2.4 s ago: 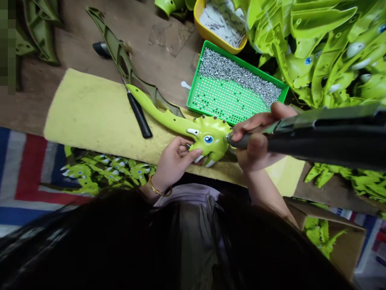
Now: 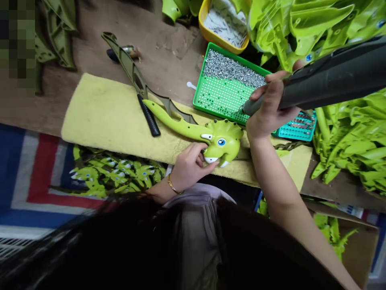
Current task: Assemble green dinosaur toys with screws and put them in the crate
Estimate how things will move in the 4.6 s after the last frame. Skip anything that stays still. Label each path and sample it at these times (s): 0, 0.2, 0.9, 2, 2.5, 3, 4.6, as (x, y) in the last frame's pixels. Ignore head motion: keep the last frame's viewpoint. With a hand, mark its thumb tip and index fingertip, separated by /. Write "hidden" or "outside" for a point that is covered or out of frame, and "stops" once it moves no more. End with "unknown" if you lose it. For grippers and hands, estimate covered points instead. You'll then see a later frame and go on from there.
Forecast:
assembled green dinosaur bow toy: (221, 143) (222, 142) (215, 147) (220, 143) (224, 148) (216, 151) (216, 153)
gray electric screwdriver: (323, 82) (326, 80) (270, 137) (289, 44) hidden (287, 104) (213, 20)
left hand: (216, 162)/(209, 149) (216, 162)/(209, 149) (217, 161)/(212, 151) (186, 123)/(174, 115) (198, 129)/(183, 119) (199, 131)/(185, 123) (189, 127)/(172, 110)
right hand: (276, 88)/(297, 60) (270, 87)/(278, 70) (221, 148)/(244, 102) (234, 66)/(229, 61) (252, 102)/(289, 26) (208, 112)/(224, 69) (138, 65)/(158, 53)

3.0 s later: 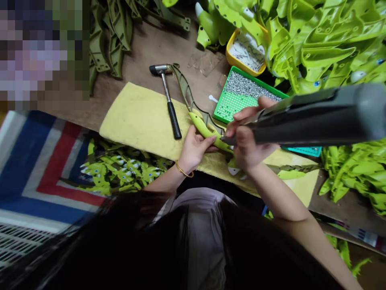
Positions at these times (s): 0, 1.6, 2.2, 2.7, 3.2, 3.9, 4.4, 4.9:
assembled green dinosaur bow toy: (232, 155) (231, 158) (155, 151) (132, 103) (144, 103) (141, 83) (114, 99) (127, 114)
gray electric screwdriver: (308, 119) (259, 61) (328, 116) stops
left hand: (220, 136)/(206, 129) (209, 132)/(195, 117) (130, 157)/(131, 141) (140, 143)/(127, 125) (150, 145)/(130, 114) (156, 136)/(148, 119) (133, 146)/(129, 126) (139, 155)/(142, 139)
right hand: (240, 121)/(256, 90) (199, 84)/(205, 75) outside unknown

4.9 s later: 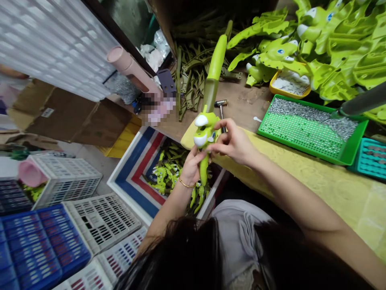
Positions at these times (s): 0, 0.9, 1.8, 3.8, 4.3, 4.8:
assembled green dinosaur bow toy: (204, 127) (183, 182) (201, 168) hidden hidden hidden
small black-handled hammer: (223, 118) (232, 132) (231, 163) (210, 132) stops
left hand: (208, 151)/(207, 143) (181, 194)/(169, 176) (199, 183)/(185, 165) unknown
right hand: (207, 145)/(215, 134) (242, 143)/(237, 130) (243, 178)/(236, 163) (281, 185)/(272, 174) outside outside

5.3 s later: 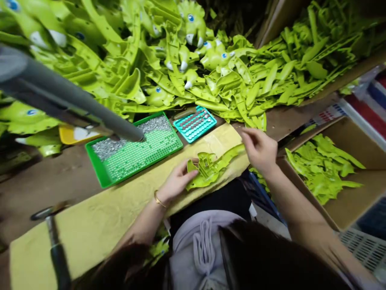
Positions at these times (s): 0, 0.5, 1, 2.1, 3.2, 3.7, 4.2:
green dinosaur shell half, hollow side up: (208, 168) (192, 163) (193, 164) (200, 164) (195, 164) (191, 166) (189, 167)
olive green curved bow limb: hidden hidden hidden hidden hidden outside (81, 209)
small button-battery light module: hidden hidden (187, 126) (196, 159) hidden hidden hidden
left hand: (203, 171)/(201, 162) (188, 167)/(184, 159) (187, 166)/(183, 159) (190, 173)/(183, 162) (125, 209)/(124, 197) outside (144, 198)/(137, 190)
right hand: (240, 140)/(237, 133) (197, 143)/(195, 139) (191, 131)/(189, 128) (211, 153)/(211, 149) (192, 173)/(196, 165) (192, 174)/(193, 161) (194, 172)/(190, 167)

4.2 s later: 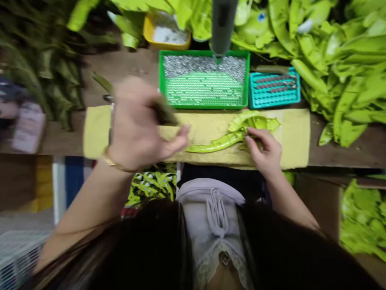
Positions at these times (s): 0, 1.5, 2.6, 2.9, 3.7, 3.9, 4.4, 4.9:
green dinosaur shell half, hollow side up: (241, 130) (244, 130) (250, 126) stops
olive green curved bow limb: (154, 105) (183, 129) stops
small button-battery light module: hidden hidden hidden (251, 142) (243, 140) (241, 140) (246, 138) (246, 138)
left hand: (206, 130)/(199, 120) (203, 135)/(200, 127) (248, 142)/(248, 140) (248, 138)/(243, 132) (238, 144)/(239, 139) (236, 144)/(238, 140) (237, 150)/(241, 143) (245, 142)/(240, 145)
right hand: (249, 138)/(247, 131) (245, 135)/(244, 126) (251, 158)/(270, 133) (236, 148)/(254, 128) (246, 143)/(243, 142) (245, 143)/(242, 142) (249, 146)/(248, 144) (253, 147)/(253, 144)

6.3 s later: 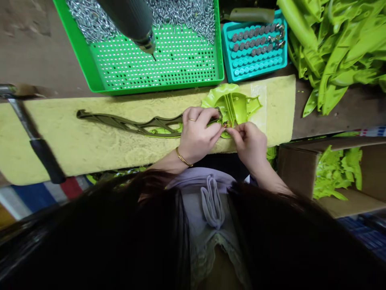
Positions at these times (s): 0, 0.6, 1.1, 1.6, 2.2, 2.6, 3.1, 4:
olive green curved bow limb: (151, 126) (151, 126) (151, 126) (151, 126) (151, 126) (151, 126) (151, 126) (62, 125)
green dinosaur shell half with blue eye: hidden hidden hidden hidden (226, 183) (222, 118) (211, 118) (217, 126)
left hand: (223, 128)/(217, 132) (219, 128)/(213, 132) (204, 127)/(205, 128) (204, 124)/(209, 122) (215, 190)/(220, 170) (143, 138)/(145, 135) (145, 136)/(144, 135) unknown
right hand: (227, 130)/(234, 135) (226, 133)/(225, 133) outside unknown

